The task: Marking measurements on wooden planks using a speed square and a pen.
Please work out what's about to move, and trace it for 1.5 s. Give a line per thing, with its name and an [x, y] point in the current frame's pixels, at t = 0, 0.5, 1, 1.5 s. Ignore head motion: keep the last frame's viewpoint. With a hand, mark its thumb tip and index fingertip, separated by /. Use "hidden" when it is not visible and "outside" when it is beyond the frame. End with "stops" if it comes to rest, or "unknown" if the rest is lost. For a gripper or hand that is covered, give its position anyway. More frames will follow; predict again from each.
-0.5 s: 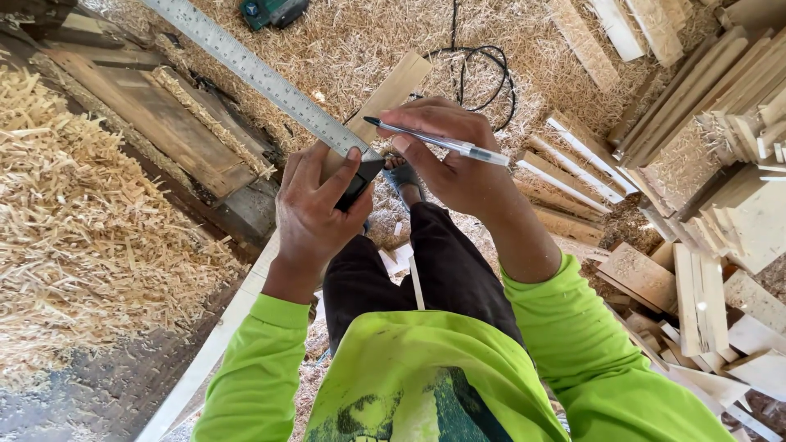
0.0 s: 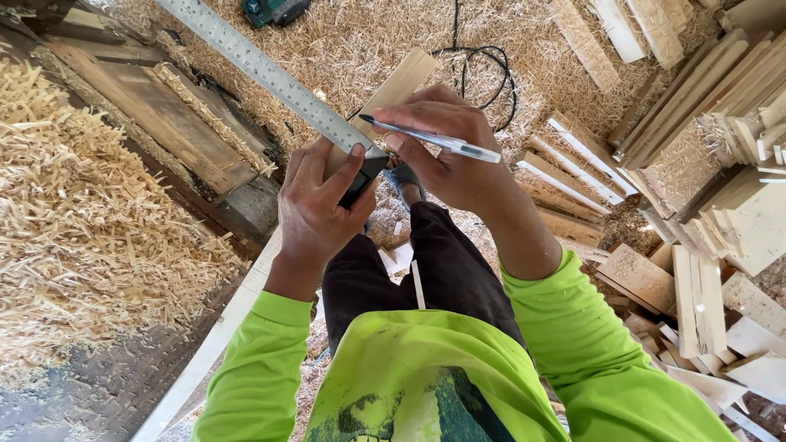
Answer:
steel try square with black handle: [280, 86] [283, 85] [313, 69] [305, 70]
clear ballpoint pen: [431, 139] [469, 154] [509, 143] [502, 139]
left hand: [370, 176]/[364, 149] [373, 177]/[364, 151] [386, 156]/[380, 128] [382, 157]/[375, 131]
right hand: [385, 133]/[372, 117] [425, 156]/[411, 152] [457, 137]/[445, 127] [453, 130]/[439, 119]

